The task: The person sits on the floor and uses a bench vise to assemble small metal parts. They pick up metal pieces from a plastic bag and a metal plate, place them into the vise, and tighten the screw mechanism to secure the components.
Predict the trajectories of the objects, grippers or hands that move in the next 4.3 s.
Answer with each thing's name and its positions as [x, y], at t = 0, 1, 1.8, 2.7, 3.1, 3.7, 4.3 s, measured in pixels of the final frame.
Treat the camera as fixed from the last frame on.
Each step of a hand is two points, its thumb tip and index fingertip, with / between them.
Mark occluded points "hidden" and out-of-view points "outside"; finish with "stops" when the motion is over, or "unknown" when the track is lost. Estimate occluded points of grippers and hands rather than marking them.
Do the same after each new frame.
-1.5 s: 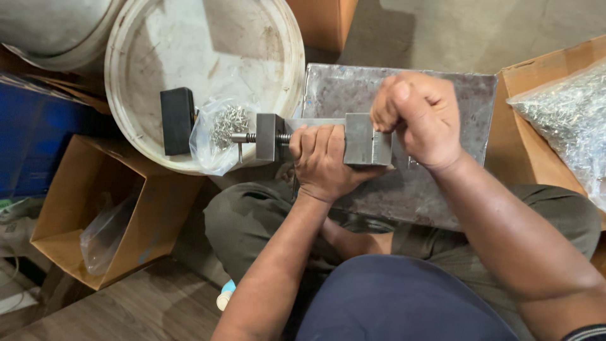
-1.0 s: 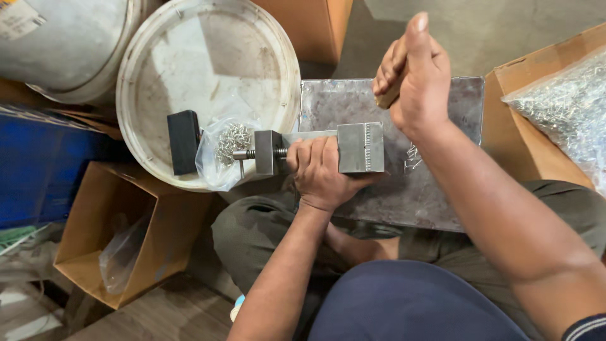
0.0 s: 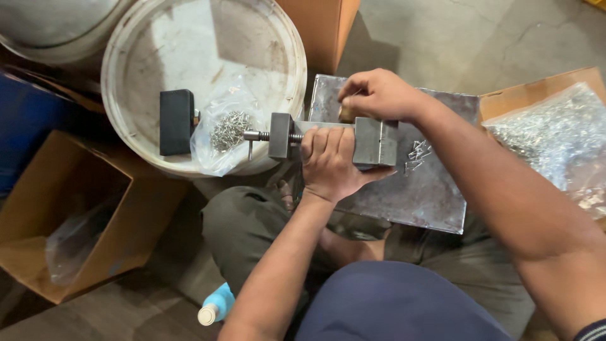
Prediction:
small brass block: [347, 113] [356, 105] stops
steel vise screw with handle: [252, 136] [252, 136] [253, 132] [266, 126] [257, 125] [254, 123] [252, 127]
left hand: [392, 168]/[350, 131] [232, 135]/[217, 134] [220, 96]/[240, 88] [263, 80]/[270, 92] [262, 102]/[261, 91] [243, 96]/[257, 110] [241, 106]/[260, 127]
right hand: [347, 104]/[342, 98] [335, 165]/[347, 104] [337, 158]/[340, 119] [337, 157]/[342, 122] [336, 158]/[342, 119] [335, 156]/[341, 108] [335, 155]/[340, 107]

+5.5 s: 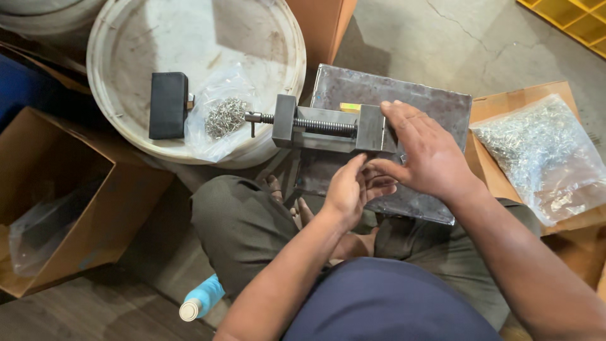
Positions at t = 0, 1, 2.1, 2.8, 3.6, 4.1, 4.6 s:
bunch of small metal pins: [383, 131] hidden hidden hidden [363, 169] [355, 176] [202, 110]
left hand: [360, 154]/[386, 164] [251, 147]/[248, 138] [248, 135]/[246, 131] [353, 157]/[379, 156] [357, 151]/[375, 150] [350, 155]/[361, 161] [193, 93]/[202, 94]
right hand: [376, 166]/[388, 104] [368, 175]/[383, 125] [367, 178]/[384, 123] [371, 179]/[388, 113] [393, 196]/[416, 149] [420, 183]/[417, 164] [412, 188]/[412, 174]

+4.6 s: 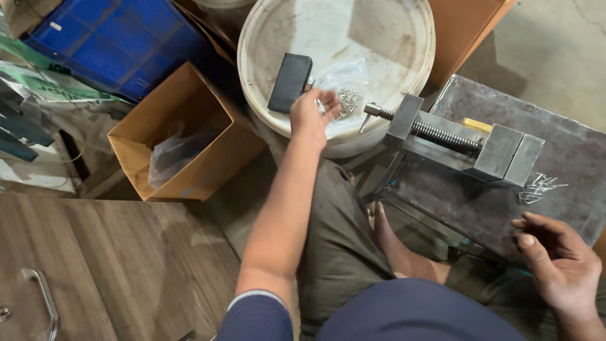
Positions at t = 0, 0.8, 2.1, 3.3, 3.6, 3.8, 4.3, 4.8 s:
steel vise screw with handle: [373, 110] [368, 116] [376, 117] [376, 116] [374, 116] [372, 117] [360, 120] [360, 120]
left hand: [318, 90]/[324, 92] [345, 108]/[351, 119] [358, 111]/[360, 95] [357, 119]/[362, 115] [356, 126]/[359, 116] [357, 130]/[359, 116] [328, 86]/[323, 81] [315, 62]/[316, 67]
right hand: [524, 239]/[528, 223] [562, 207]/[562, 197] [546, 207]/[553, 198] [546, 205]/[553, 196] [546, 205]/[552, 195] [546, 205]/[551, 195] [573, 196]/[571, 188] [552, 188]/[558, 179]

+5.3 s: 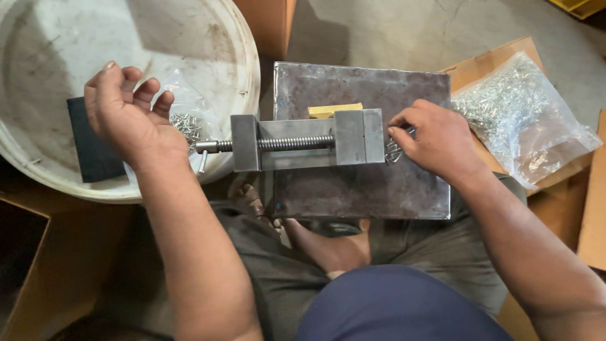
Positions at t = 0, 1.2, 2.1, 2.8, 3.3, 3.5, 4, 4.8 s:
small metal pin: [388, 130] [366, 112] [365, 114] [368, 115] [371, 116] [371, 116] hidden hidden
small metal pin: hidden hidden hidden hidden [413, 130] [412, 131] [420, 134] [396, 121]
left hand: [112, 71]/[113, 73] [302, 117]/[294, 106] [353, 123]/[350, 86] [345, 118]/[340, 83] [354, 119]/[350, 96] [356, 121]/[348, 94] [399, 143]/[389, 124] [371, 126]/[368, 106]
right hand: [391, 131]/[395, 126] [378, 114]/[382, 109] [378, 126]/[378, 116] [422, 106]/[420, 98] [416, 135]/[419, 127] [416, 135]/[418, 131] [435, 131]/[425, 139] [404, 120]/[407, 114]

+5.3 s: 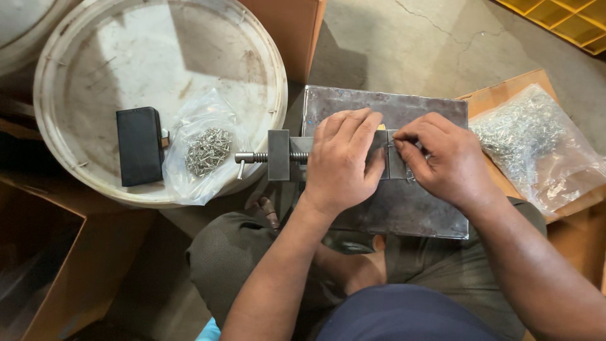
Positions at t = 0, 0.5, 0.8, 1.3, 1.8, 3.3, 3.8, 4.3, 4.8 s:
small metal pin: hidden hidden hidden [415, 171] [409, 177] [417, 181] [428, 164] [403, 150] [395, 154]
left hand: [380, 149]/[378, 114] [380, 150]/[379, 113] [377, 150]/[375, 112] [375, 150]/[374, 112] [375, 149]/[374, 112] [375, 147]/[373, 110] [390, 161]/[396, 130] [391, 160]/[393, 150] [396, 167]/[394, 160]
right hand: [399, 144]/[401, 136] [421, 142]/[417, 132] [436, 159]/[435, 151] [420, 176]/[422, 166] [414, 183]/[417, 178] [423, 187]/[424, 177] [443, 165]/[438, 168] [421, 141]/[414, 148] [401, 163]/[404, 150]

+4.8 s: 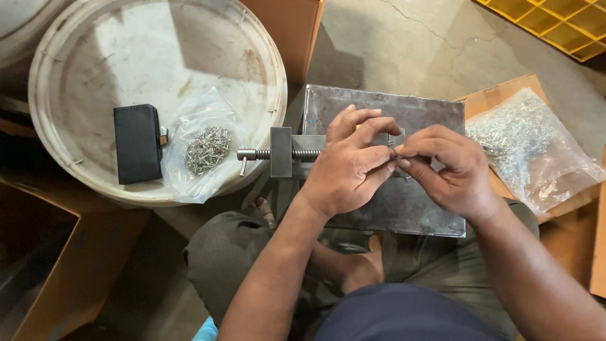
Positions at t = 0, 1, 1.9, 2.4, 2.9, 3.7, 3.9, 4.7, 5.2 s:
small metal pin: [394, 154] [391, 139] hidden hidden hidden hidden hidden hidden hidden
small metal pin: hidden hidden [402, 155] [421, 151] [402, 150] [395, 140] [393, 140] hidden hidden
left hand: [395, 167]/[393, 161] [376, 146]/[378, 118] [371, 144]/[374, 117] [397, 159]/[391, 130] [392, 159]/[393, 151] [375, 144]/[375, 119] [375, 144]/[375, 120] [370, 141]/[371, 118] [375, 143]/[371, 118]
right hand: [400, 164]/[403, 150] [397, 147]/[396, 137] [404, 158]/[405, 151] [438, 150]/[433, 148] [412, 155]/[414, 147] [402, 141]/[405, 134] [400, 143]/[401, 136] [424, 161]/[425, 155] [425, 157]/[427, 154]

